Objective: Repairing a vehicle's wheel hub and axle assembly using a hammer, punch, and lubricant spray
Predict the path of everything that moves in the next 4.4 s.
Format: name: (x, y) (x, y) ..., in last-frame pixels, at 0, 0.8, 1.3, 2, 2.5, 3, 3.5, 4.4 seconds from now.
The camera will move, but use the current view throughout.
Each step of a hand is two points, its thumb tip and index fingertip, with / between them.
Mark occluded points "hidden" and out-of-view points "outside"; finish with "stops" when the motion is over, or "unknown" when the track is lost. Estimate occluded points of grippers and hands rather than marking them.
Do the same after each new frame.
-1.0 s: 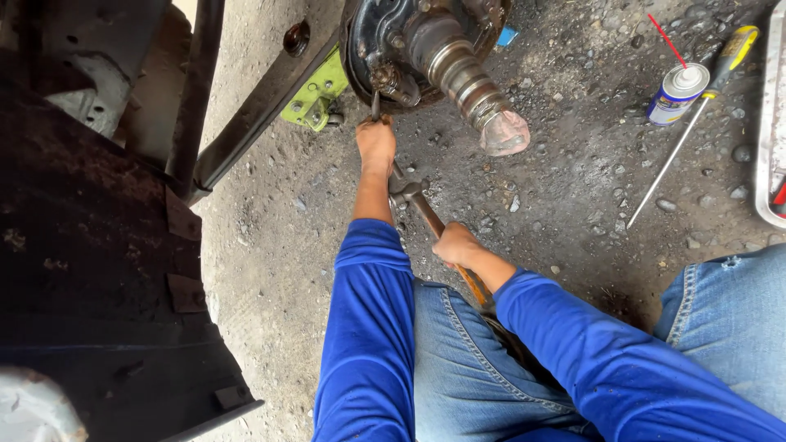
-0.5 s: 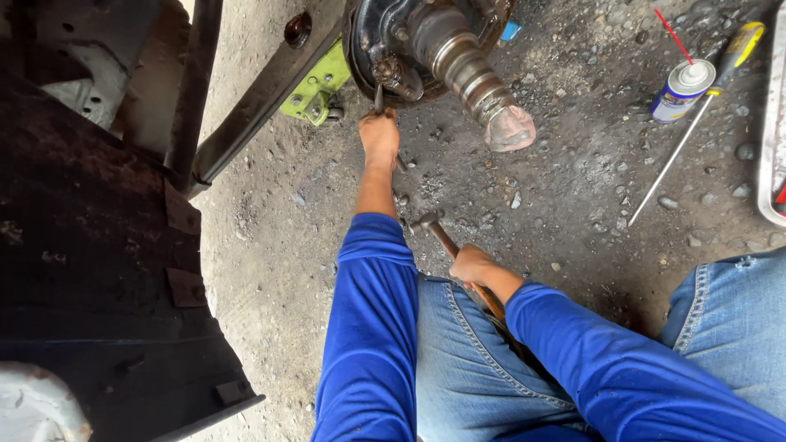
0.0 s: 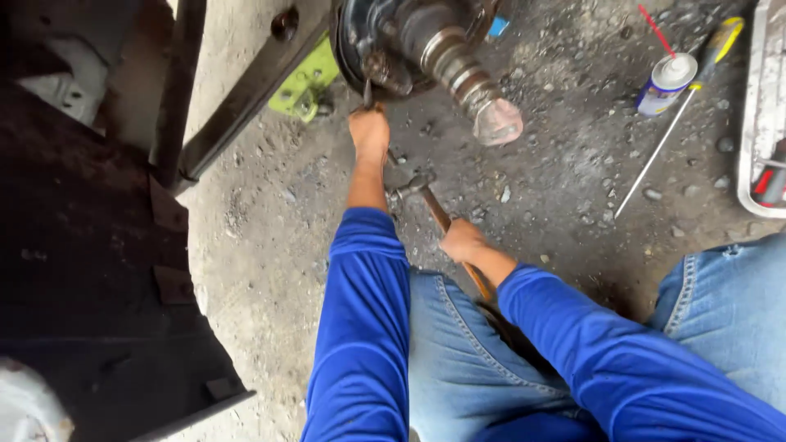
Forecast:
hammer with orange wooden handle: (441, 220) (428, 215) (433, 214) (427, 211) (438, 220) (432, 220) (440, 217) (449, 210)
right hand: (441, 243)/(450, 239) (428, 242)/(433, 237) (431, 240)/(439, 234) (429, 243)/(438, 238) (439, 244)/(446, 247) (430, 243)/(438, 238) (437, 242)/(445, 239) (445, 235)/(455, 230)

